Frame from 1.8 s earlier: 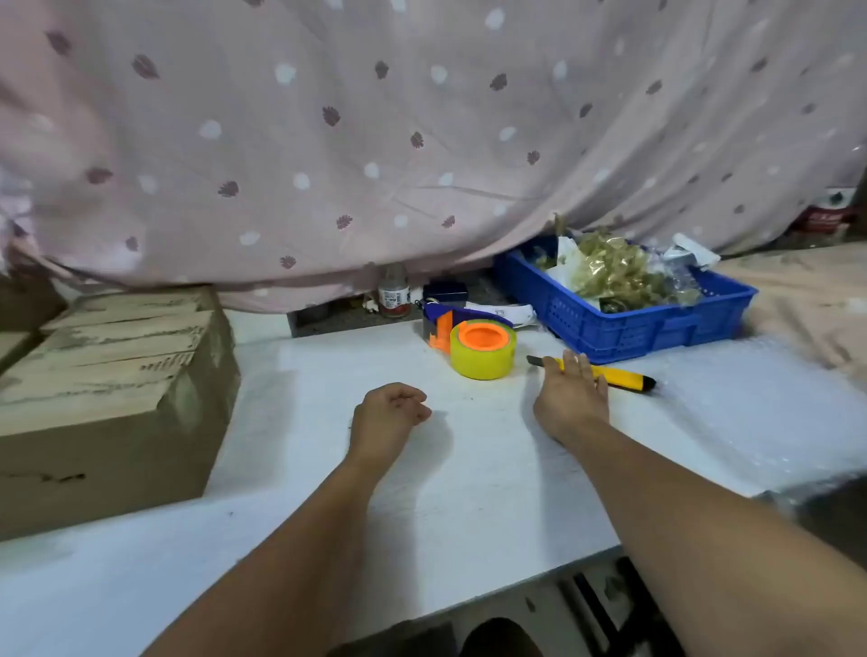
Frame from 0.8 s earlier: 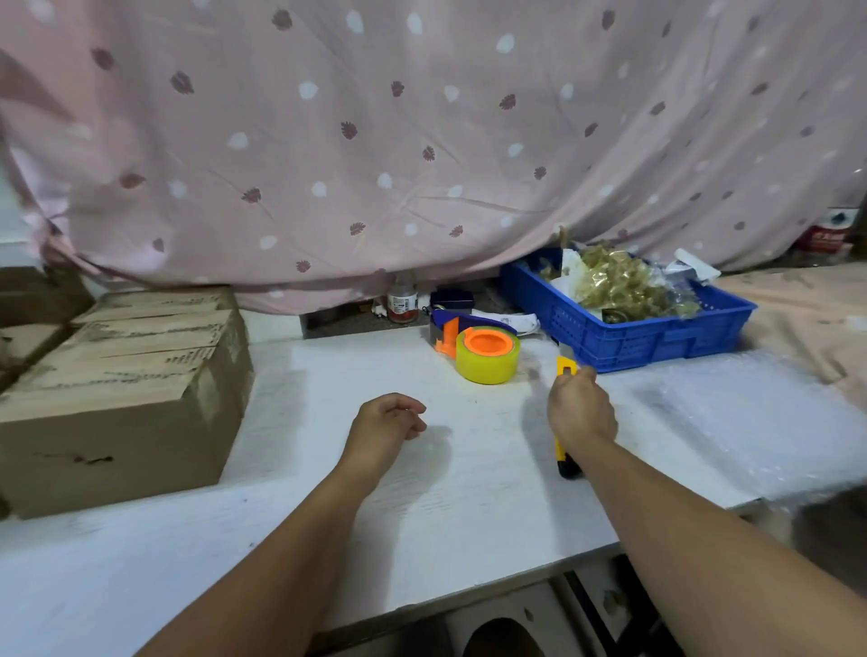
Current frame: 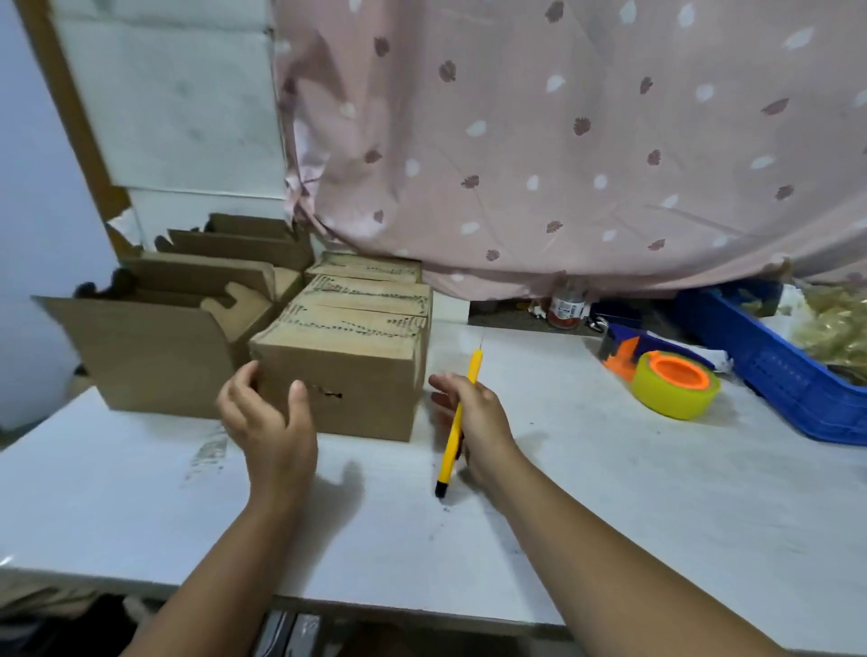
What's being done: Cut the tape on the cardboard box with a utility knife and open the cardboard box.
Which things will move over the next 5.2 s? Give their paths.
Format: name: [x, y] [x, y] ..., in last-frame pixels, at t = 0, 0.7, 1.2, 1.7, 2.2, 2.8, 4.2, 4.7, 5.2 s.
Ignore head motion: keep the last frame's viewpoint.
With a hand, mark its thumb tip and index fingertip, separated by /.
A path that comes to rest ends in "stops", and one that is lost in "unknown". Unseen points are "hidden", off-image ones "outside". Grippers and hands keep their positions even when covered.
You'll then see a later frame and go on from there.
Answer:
yellow utility knife: [458, 421] [492, 442] [598, 418] [500, 340] [476, 349] [517, 332] [648, 328] [678, 346] [699, 357]
taped cardboard box with black marks: [341, 374] [385, 388] [465, 407] [490, 419] [490, 416] [494, 418] [495, 420] stops
left hand: [293, 383]/[261, 363] [282, 373]/[305, 378] [404, 354]/[405, 319] [423, 375]/[434, 348] [425, 379]/[436, 348] [428, 377]/[442, 352] [429, 386]/[448, 355] [577, 382]/[566, 343] [568, 372]/[566, 338]
right hand: [441, 377]/[430, 390] [497, 382]/[478, 426] [591, 357]/[579, 401] [449, 343]/[465, 336] [428, 355]/[433, 347] [434, 361]/[434, 347] [568, 367]/[573, 360] [595, 363]/[568, 357] [621, 366]/[609, 363]

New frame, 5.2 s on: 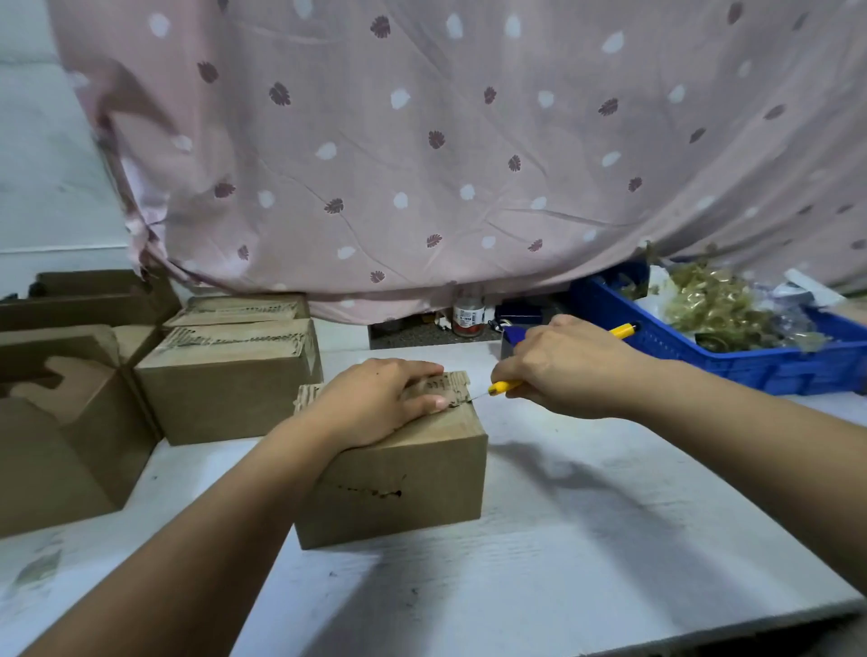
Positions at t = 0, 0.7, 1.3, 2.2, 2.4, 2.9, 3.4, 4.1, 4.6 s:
yellow utility knife: [562, 360] [553, 394] [536, 379] [566, 421] [561, 416] [562, 404] [589, 437] [568, 416] [511, 431]
left hand: [447, 394]/[447, 357] [450, 383]/[448, 363] [449, 379]/[447, 372] [437, 399]/[439, 408] [455, 418]/[435, 414] [459, 406]/[444, 413] [454, 392]/[448, 402] [455, 373]/[443, 381] [420, 385]/[444, 373]
right hand: [495, 380]/[488, 377] [483, 399]/[467, 370] [471, 384]/[478, 391] [507, 392]/[493, 400] [500, 390]/[483, 396] [502, 394]/[489, 405] [521, 418]/[507, 427] [523, 366]/[519, 387] [486, 364]/[487, 375]

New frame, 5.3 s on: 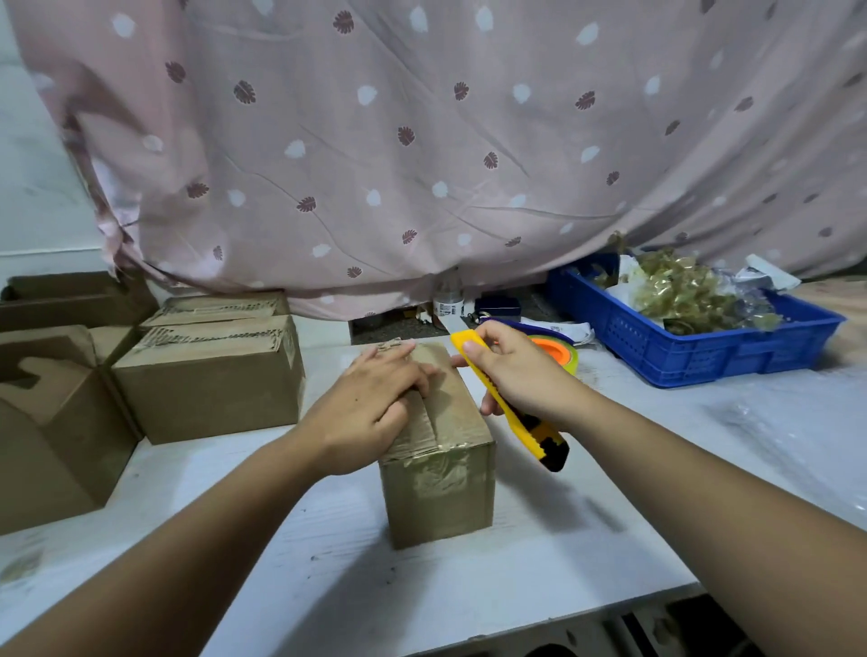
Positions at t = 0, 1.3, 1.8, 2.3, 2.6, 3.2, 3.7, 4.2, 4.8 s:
yellow utility knife: [504, 397] [603, 421] [600, 409] [613, 413] [613, 443] [600, 417] [578, 404] [614, 425] [636, 422]
taped cardboard box with black marks: [433, 444] [453, 421] [452, 424] [455, 427] [455, 428] [470, 428] [458, 430] stops
left hand: [404, 401]/[425, 398] [466, 372]/[448, 383] [503, 389]/[454, 399] [495, 384]/[473, 399] [491, 380]/[476, 391] [464, 368]/[459, 386] [454, 379]/[465, 362] [501, 379]/[518, 361] [471, 376]/[518, 361]
right hand: [464, 340]/[470, 355] [521, 397]/[541, 397] [524, 392]/[543, 404] [533, 393]/[548, 408] [523, 413]/[543, 433] [544, 378]/[550, 377] [536, 387]/[522, 372] [573, 412]/[559, 406] [546, 409]/[563, 412]

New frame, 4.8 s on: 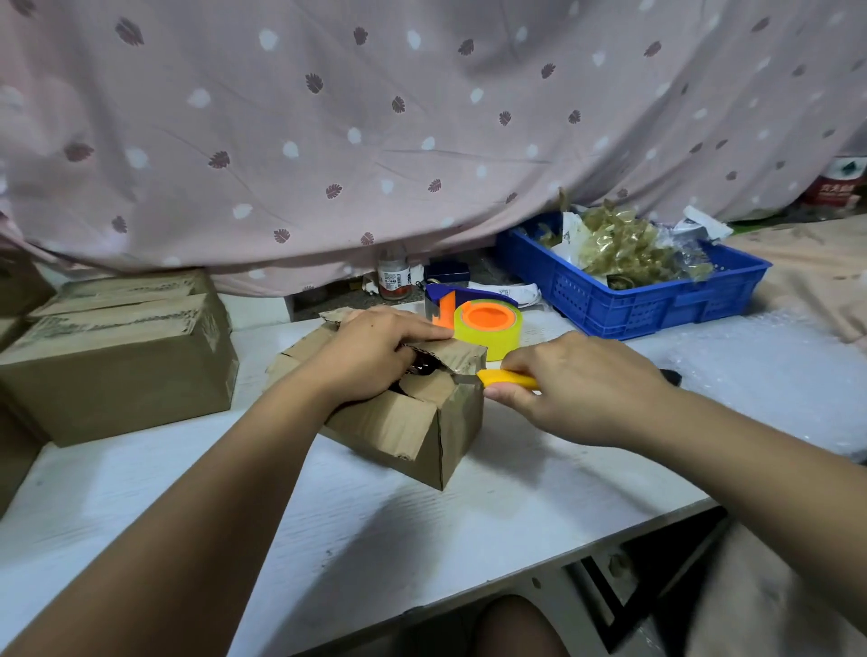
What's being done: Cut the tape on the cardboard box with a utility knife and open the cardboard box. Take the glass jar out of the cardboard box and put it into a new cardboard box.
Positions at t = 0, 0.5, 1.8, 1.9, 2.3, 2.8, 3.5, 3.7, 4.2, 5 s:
yellow utility knife: [562, 381] [566, 384] [561, 372] [560, 360] [557, 374] [539, 400] stops
taped cardboard box with black marks: [398, 404] [399, 402] [396, 403] [395, 403] [395, 402] [385, 428] [388, 442] [386, 447] [382, 451] [342, 442]
left hand: [403, 346]/[452, 326] [442, 356]/[456, 327] [443, 343]/[457, 327] [444, 337]/[459, 327] [443, 325]/[446, 333] [425, 312]/[414, 291] [415, 342]/[385, 353] [401, 345]/[380, 342] [323, 383]/[357, 336] [218, 431]/[243, 385]
right hand: [475, 375]/[497, 376] [477, 375]/[500, 369] [484, 364]/[500, 346] [480, 356]/[497, 332] [509, 365]/[519, 373] [521, 397]/[503, 367] [467, 317]/[465, 317] [384, 398]/[382, 354] [456, 331]/[450, 320] [423, 368]/[404, 347]

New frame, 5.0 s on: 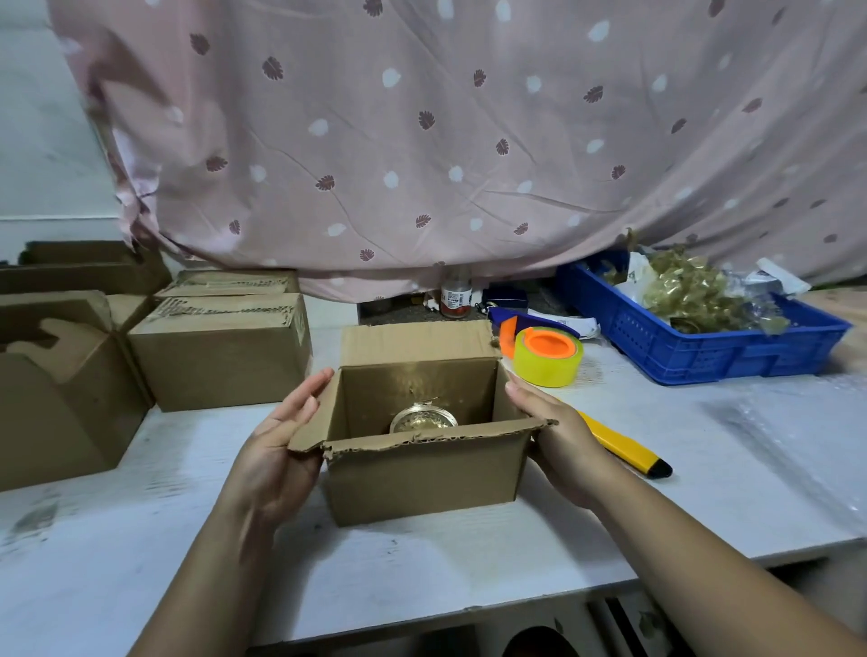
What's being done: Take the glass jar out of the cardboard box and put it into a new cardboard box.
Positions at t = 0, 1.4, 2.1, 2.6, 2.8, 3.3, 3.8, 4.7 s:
taped cardboard box with black marks: [421, 440] [423, 438] [424, 435] [421, 430] [416, 422] [410, 404] [404, 385] [434, 368]
round glass jar: [424, 425] [423, 411] [437, 401] [362, 320] [298, 327] [250, 400] [263, 414] [269, 417]
left hand: [328, 413]/[339, 377] [414, 419]/[470, 407] [434, 425]/[463, 374] [384, 320]/[361, 234] [307, 292]/[249, 240] [276, 386]/[214, 336] [287, 406]/[250, 367] [454, 441]/[410, 373]
right hand: [498, 384]/[482, 362] [476, 452]/[498, 350] [477, 459]/[493, 353] [466, 458]/[490, 351] [465, 450]/[492, 350] [441, 433]/[500, 332] [431, 428]/[493, 336] [430, 438]/[494, 345]

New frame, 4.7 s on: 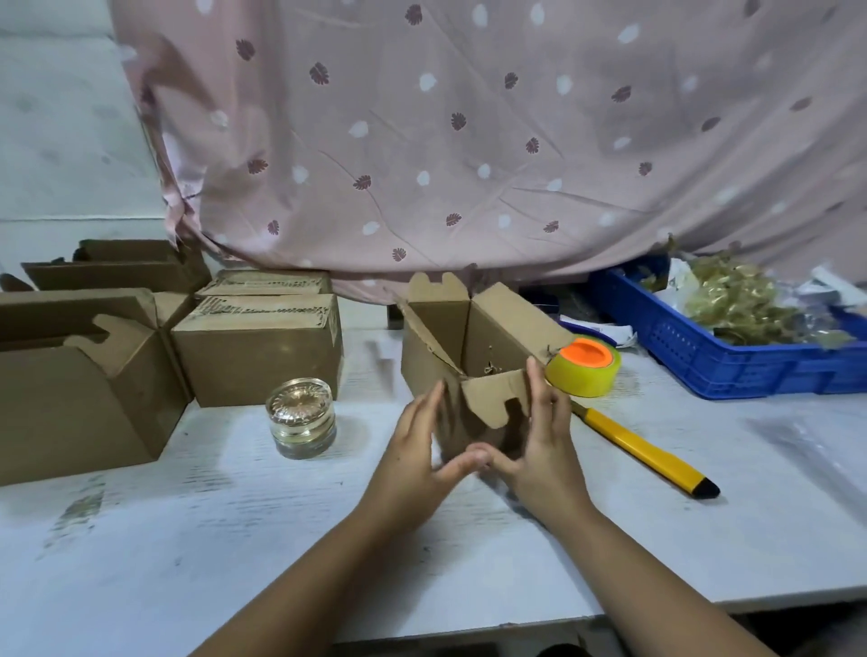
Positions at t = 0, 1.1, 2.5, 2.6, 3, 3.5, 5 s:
taped cardboard box with black marks: [470, 374] [444, 345] [398, 302] stops
plain cardboard box with tabbed flaps: [74, 390] [74, 390] [74, 390] [74, 390] [74, 390] [74, 390] [135, 447]
left hand: [489, 449]/[444, 377] [411, 392]/[374, 357] [402, 349]/[386, 313] [407, 348]/[389, 311] [415, 351]/[385, 310] [404, 356]/[417, 334] outside
right hand: [464, 445]/[533, 352] [513, 424]/[517, 370] [451, 357]/[449, 328] [448, 358]/[445, 326] [451, 353]/[446, 338] [434, 360]/[427, 349] [211, 431]/[182, 416]

